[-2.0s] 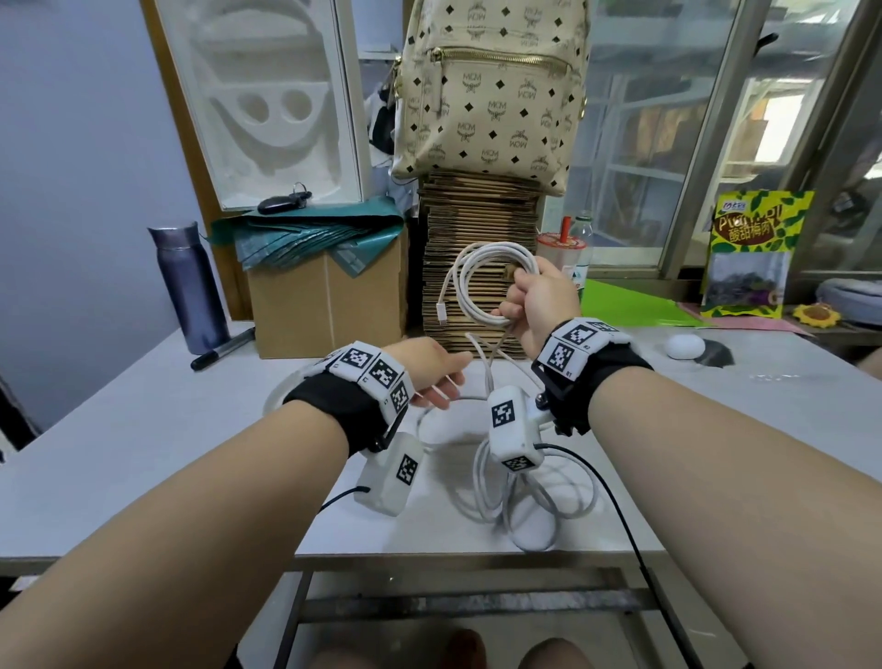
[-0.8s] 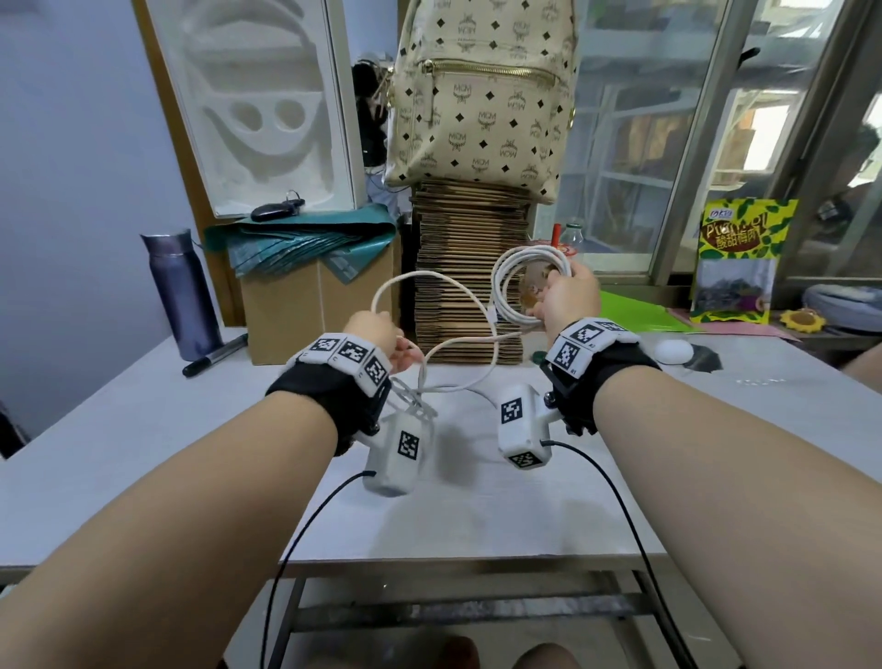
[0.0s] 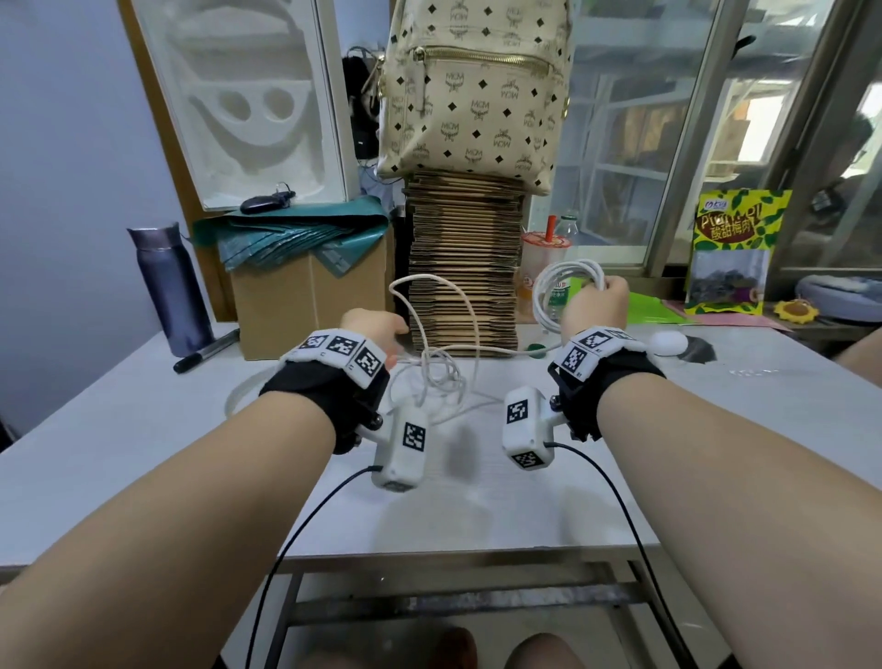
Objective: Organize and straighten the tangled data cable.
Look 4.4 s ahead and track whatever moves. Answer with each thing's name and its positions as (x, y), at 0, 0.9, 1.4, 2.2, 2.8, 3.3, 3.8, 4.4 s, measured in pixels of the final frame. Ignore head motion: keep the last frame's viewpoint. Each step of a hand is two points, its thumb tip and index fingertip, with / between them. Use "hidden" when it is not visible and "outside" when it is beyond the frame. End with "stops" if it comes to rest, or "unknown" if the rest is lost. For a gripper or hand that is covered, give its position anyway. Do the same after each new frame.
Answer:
white data cable: (544, 310) (514, 314) (572, 304) (479, 366) (499, 336) (523, 327) (496, 335) (474, 357)
left hand: (409, 328)/(409, 327) (427, 348)/(407, 369) (387, 333)/(380, 348) (452, 329)/(469, 307) (423, 334)/(435, 321) (420, 343)/(414, 322) (436, 381)/(425, 378) (439, 375)/(450, 380)
right hand: (599, 284)/(591, 283) (544, 295)/(528, 293) (621, 291)/(601, 290) (472, 351)/(467, 337) (529, 315)/(510, 319) (566, 309)/(550, 308) (523, 308)/(527, 297) (471, 343)/(479, 338)

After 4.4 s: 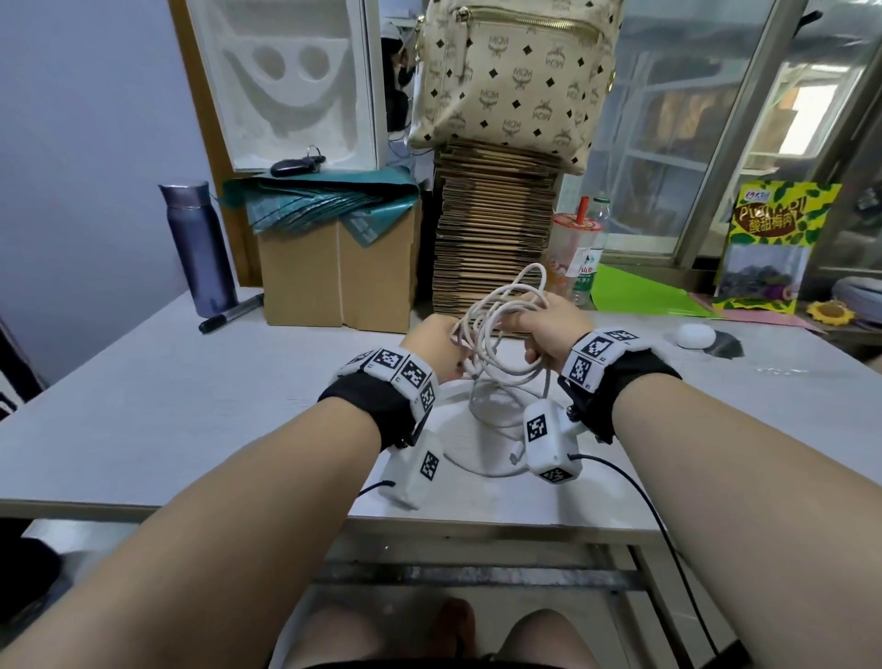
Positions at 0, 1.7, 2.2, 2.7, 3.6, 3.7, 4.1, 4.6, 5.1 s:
white data cable: (499, 335) (503, 332) (496, 337) (502, 326) (550, 304) (546, 298) (542, 272) (527, 327) (490, 264)
translucent white plastic loop: (462, 400) hidden hidden (342, 345) stops
right hand: (497, 321)/(505, 315) (513, 304)/(513, 311) (503, 308)/(498, 312) (512, 296)/(507, 313) (585, 280)/(577, 292) (580, 273)/(569, 277) (570, 251)/(559, 250) (538, 306)/(531, 301) (491, 296)/(485, 320)

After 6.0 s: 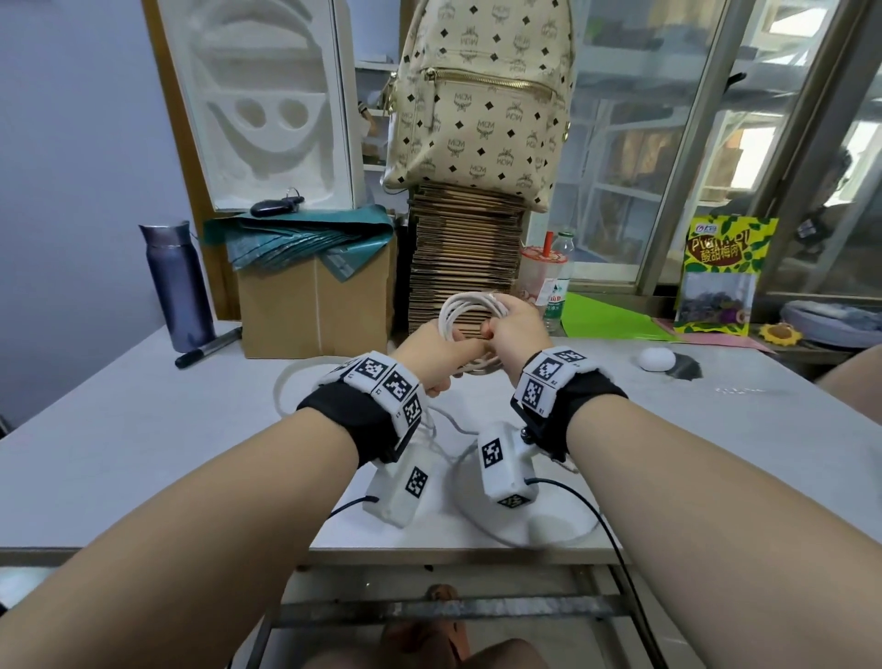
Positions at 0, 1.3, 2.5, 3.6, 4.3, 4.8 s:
white data cable: (473, 331) (476, 317) (531, 309) (449, 367) (479, 360) (472, 341)
left hand: (485, 344)/(468, 351) (469, 311)/(465, 328) (460, 382)/(449, 384) (417, 368)/(416, 378) (449, 334)/(459, 353) (437, 318)/(450, 322)
right hand: (491, 334)/(468, 302) (487, 300)/(482, 326) (557, 301)/(543, 315) (454, 353)/(441, 368) unknown

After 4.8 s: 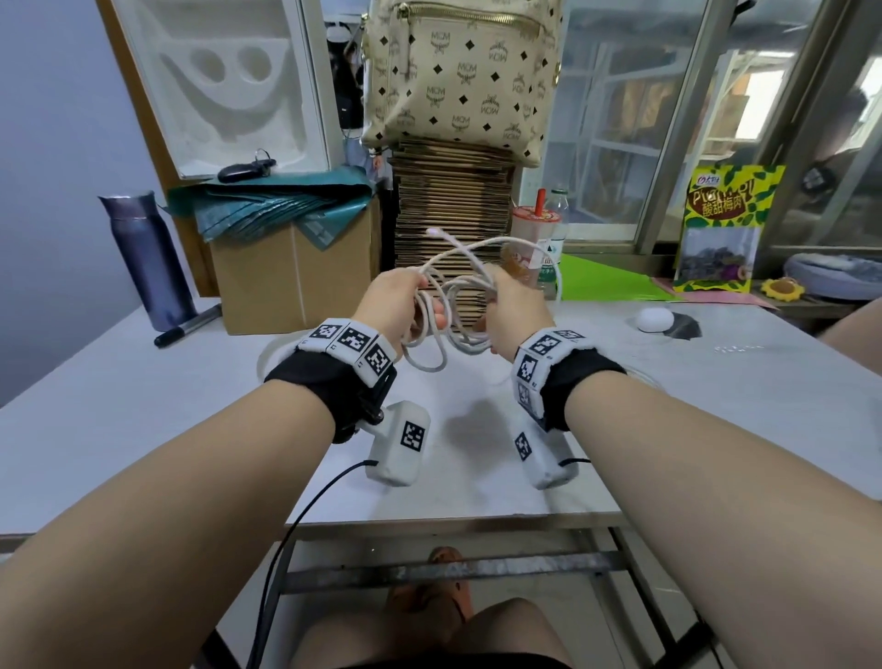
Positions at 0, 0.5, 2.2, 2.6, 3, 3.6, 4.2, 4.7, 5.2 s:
white data cable: (458, 306) (456, 314) (485, 289) (484, 269) (443, 308) (414, 323) (411, 296) (394, 292) (388, 317)
left hand: (419, 283)/(432, 287) (428, 266)/(426, 292) (458, 287)/(460, 333) (460, 287)/(431, 262) (415, 300)/(408, 222) (378, 303)/(378, 313) (389, 286)/(396, 293) (357, 275)/(363, 282) (339, 299)/(341, 304)
right hand: (497, 294)/(473, 268) (495, 309)/(469, 297) (496, 292)/(490, 300) (503, 263)/(492, 269) (443, 286)/(446, 317) (462, 368)/(445, 365) (404, 391)/(414, 397) (443, 353)/(432, 368) (455, 354)/(438, 359)

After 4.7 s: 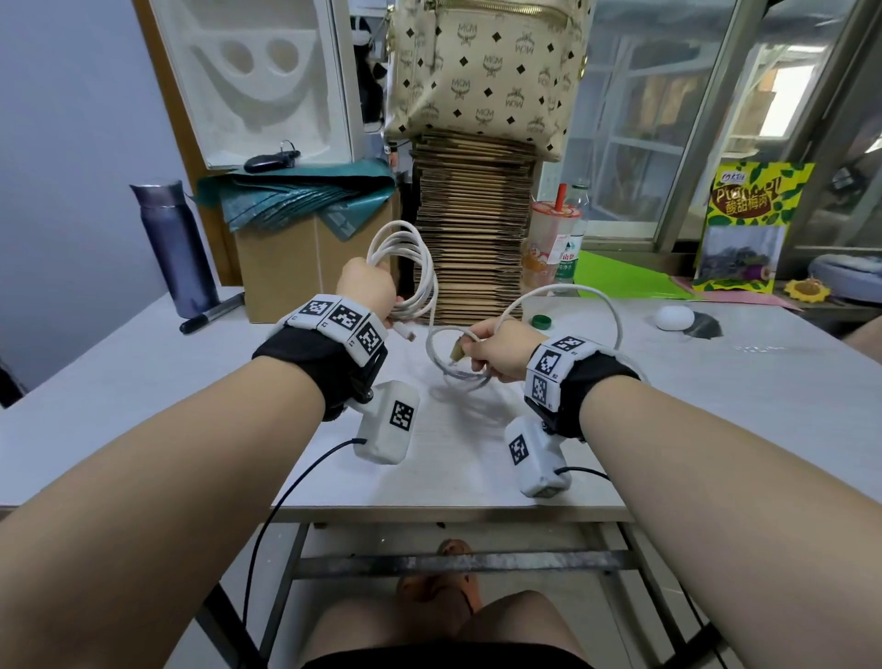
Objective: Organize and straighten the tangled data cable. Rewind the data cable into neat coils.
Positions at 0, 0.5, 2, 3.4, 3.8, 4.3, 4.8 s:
white data cable: (416, 283) (410, 307) (436, 364) (438, 259) (398, 253) (405, 251) (445, 292)
left hand: (380, 265)/(385, 273) (361, 289)/(362, 295) (397, 347)/(392, 346) (412, 246)/(433, 229) (358, 247)/(375, 234) (359, 241)/(380, 231) (416, 259)/(434, 268)
right hand: (463, 345)/(452, 359) (476, 346)/(460, 350) (504, 293)/(505, 283) (541, 287)/(516, 294) (514, 317)/(508, 293) (518, 316)/(501, 291) (485, 348)/(479, 346)

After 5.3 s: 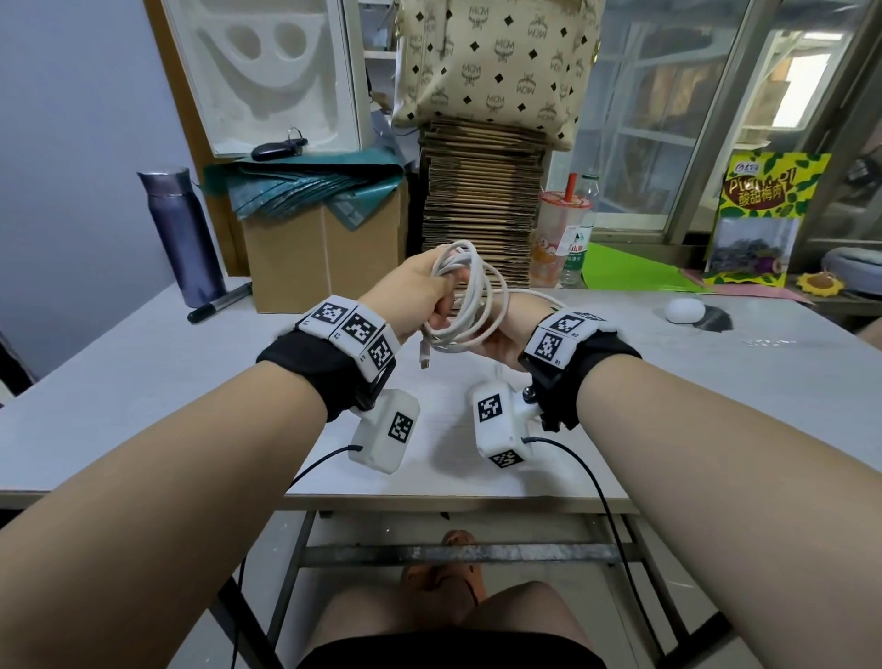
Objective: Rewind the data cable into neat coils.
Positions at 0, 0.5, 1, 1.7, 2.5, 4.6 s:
white data cable: (464, 299) (463, 308) (464, 319) (451, 320) (438, 280) (376, 232)
left hand: (450, 276)/(475, 276) (459, 286)/(477, 296) (456, 300)/(473, 310) (421, 300)/(437, 309) (439, 257)/(448, 251) (348, 216)/(354, 202)
right hand: (461, 305)/(447, 307) (459, 301)/(460, 303) (489, 296)/(495, 301) (476, 282)/(453, 281) (455, 268)/(448, 294) (535, 323)/(524, 318)

